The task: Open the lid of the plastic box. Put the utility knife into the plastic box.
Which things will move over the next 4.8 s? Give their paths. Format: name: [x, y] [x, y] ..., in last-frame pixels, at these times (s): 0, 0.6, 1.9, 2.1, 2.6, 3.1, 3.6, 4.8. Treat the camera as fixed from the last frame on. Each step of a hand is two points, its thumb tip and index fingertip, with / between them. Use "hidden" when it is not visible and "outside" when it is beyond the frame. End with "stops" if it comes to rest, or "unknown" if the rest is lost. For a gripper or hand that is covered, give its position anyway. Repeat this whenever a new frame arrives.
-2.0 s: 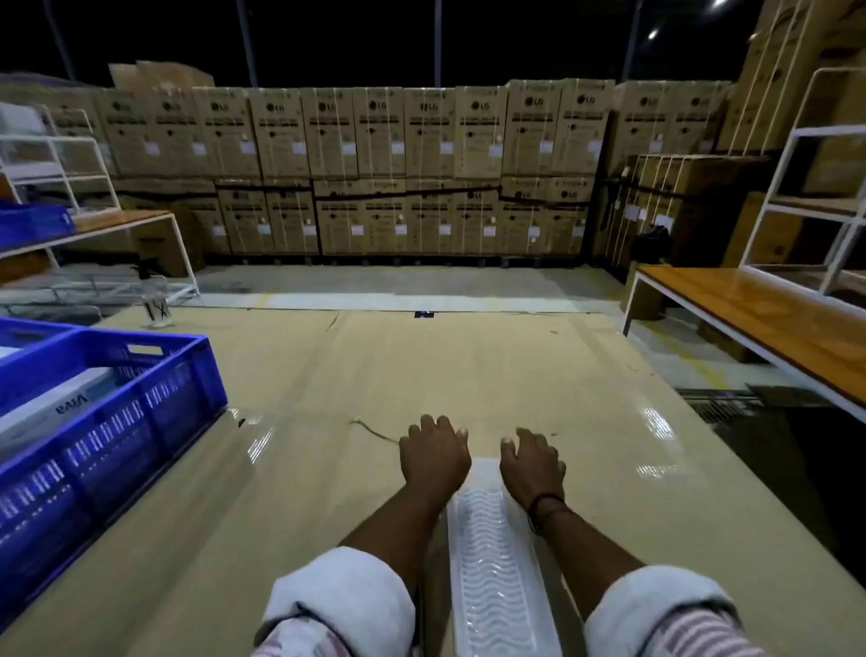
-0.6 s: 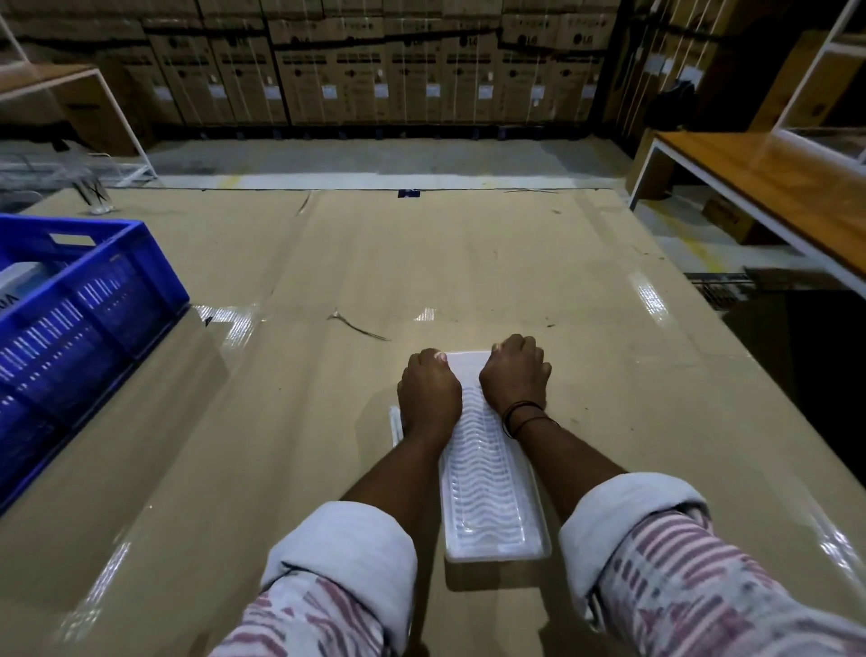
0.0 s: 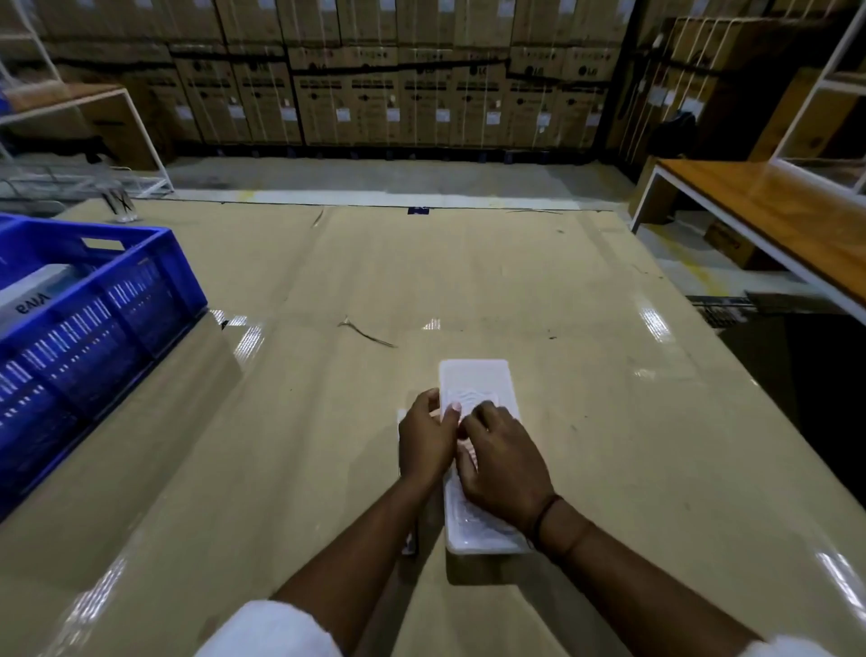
clear plastic box with hinged lid: [483, 451] [484, 454] [484, 459] [482, 457] [489, 459] [489, 463] [488, 463] [487, 476]
left hand: [452, 403]/[446, 394] [454, 403]/[442, 395] [454, 405]/[442, 396] [453, 408]/[443, 400] [445, 403]/[463, 420] [447, 412]/[452, 410] [447, 412]/[452, 409] [383, 498]/[383, 497]
right hand: [461, 449]/[465, 436] [446, 556]/[472, 523] [448, 524]/[478, 477] [442, 486]/[464, 455] [459, 465]/[489, 469] [593, 460]/[593, 416] [589, 489]/[587, 466] [402, 457]/[404, 421]

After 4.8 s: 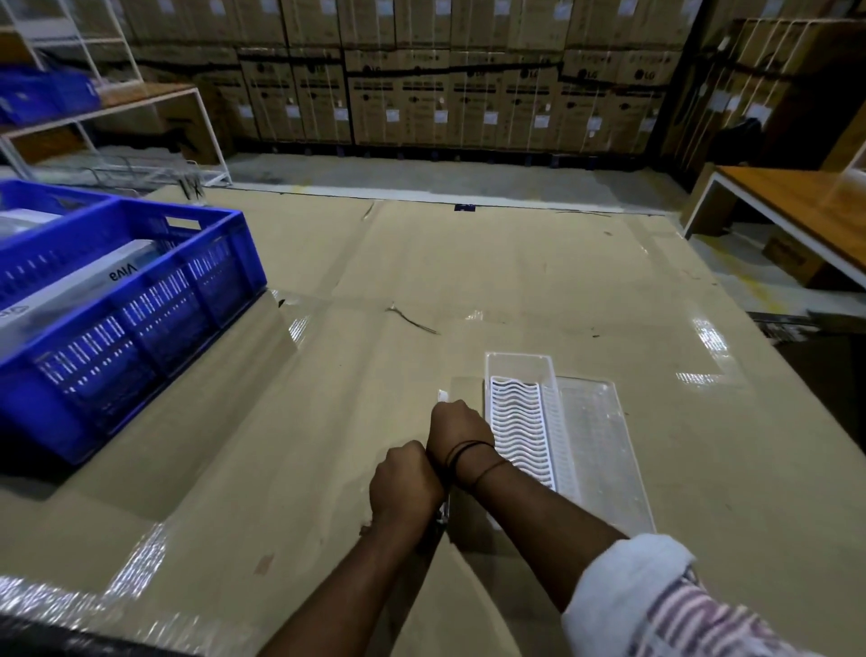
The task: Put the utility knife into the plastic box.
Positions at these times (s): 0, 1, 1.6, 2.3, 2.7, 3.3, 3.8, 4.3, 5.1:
silver utility knife: [444, 461] [507, 388] [543, 403] [540, 396] [538, 392] [531, 386] [525, 384] [533, 398] [520, 418]
left hand: [424, 468]/[424, 467] [516, 406]/[498, 398] [558, 482]/[535, 384] [564, 468]/[530, 371] [561, 460]/[528, 365] [550, 455]/[525, 362] [547, 449]/[528, 371] [521, 425]/[532, 397] [496, 427]/[488, 398]
right hand: [443, 432]/[446, 400] [503, 361]/[506, 383] [536, 377]/[536, 388] [536, 392]/[531, 367] [536, 404]/[528, 358] [529, 393]/[519, 376] [526, 406]/[515, 390] [531, 415]/[522, 407] [514, 434]/[516, 426]

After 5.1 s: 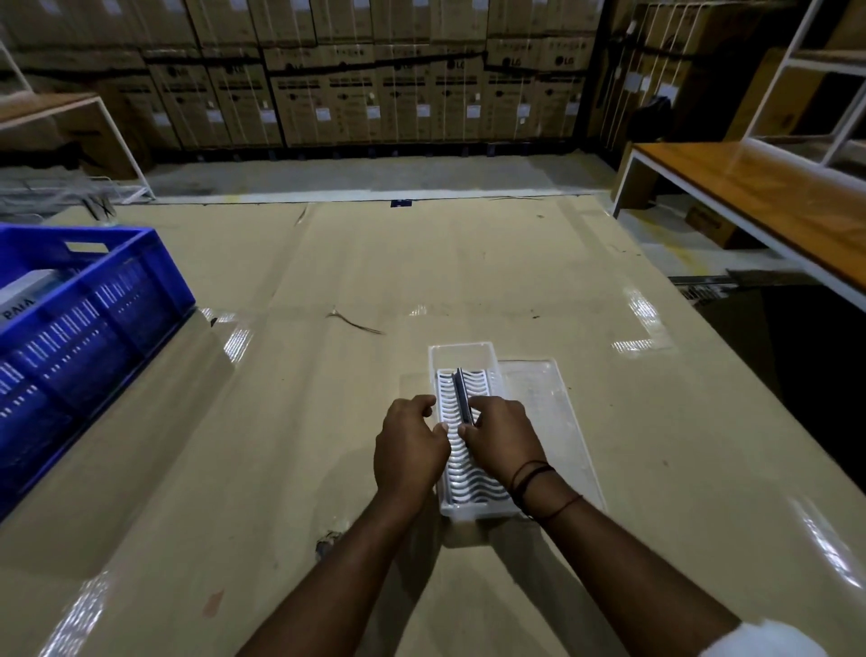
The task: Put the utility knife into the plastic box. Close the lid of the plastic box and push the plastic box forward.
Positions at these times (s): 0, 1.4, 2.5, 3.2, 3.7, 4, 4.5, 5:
silver utility knife: [464, 409] [463, 419] [466, 432] stops
left hand: [443, 421]/[433, 393] [440, 421]/[435, 398] [449, 424]/[435, 393] [443, 424]/[433, 393] [445, 420]/[437, 390] [448, 418]/[440, 388] [452, 424]/[441, 391] [424, 421]/[436, 409]
right hand: [462, 425]/[463, 417] [467, 434]/[465, 425] [525, 409]/[562, 412] [529, 438]/[565, 409] [543, 401]/[537, 381] [493, 388]/[508, 369] [450, 420]/[471, 394] [450, 433]/[476, 395]

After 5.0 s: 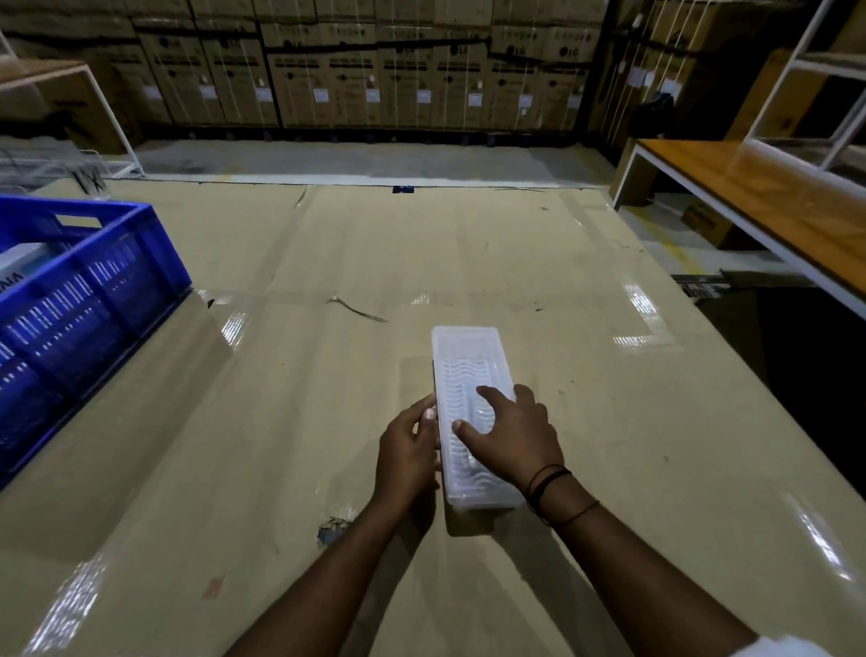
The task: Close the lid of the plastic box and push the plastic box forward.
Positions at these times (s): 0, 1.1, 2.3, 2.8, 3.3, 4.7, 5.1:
left hand: [430, 410]/[441, 398] [469, 470]/[453, 521] [458, 459]/[440, 500] [447, 425]/[442, 452] [437, 368]/[440, 400] [437, 330]/[430, 347] [430, 356]/[429, 378]
right hand: [457, 422]/[482, 385] [523, 452]/[540, 515] [522, 446]/[542, 486] [508, 417]/[528, 443] [504, 369]/[517, 399] [483, 327]/[489, 340] [492, 362]/[496, 354]

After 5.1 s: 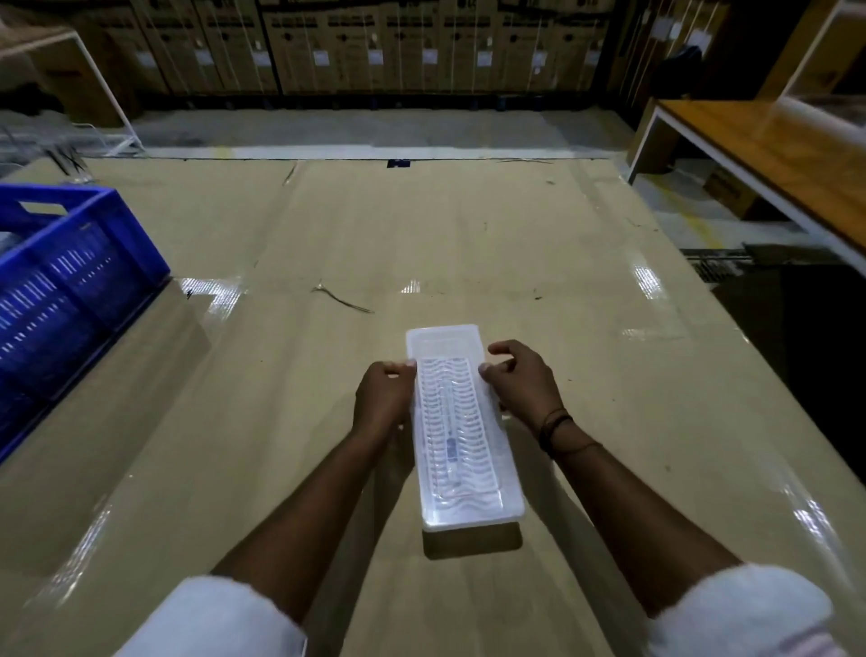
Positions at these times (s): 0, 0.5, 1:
left hand: [412, 357]/[413, 380] [413, 373]/[409, 377] [414, 365]/[397, 353]
right hand: [479, 365]/[485, 354] [487, 385]/[484, 375] [491, 384]/[488, 383]

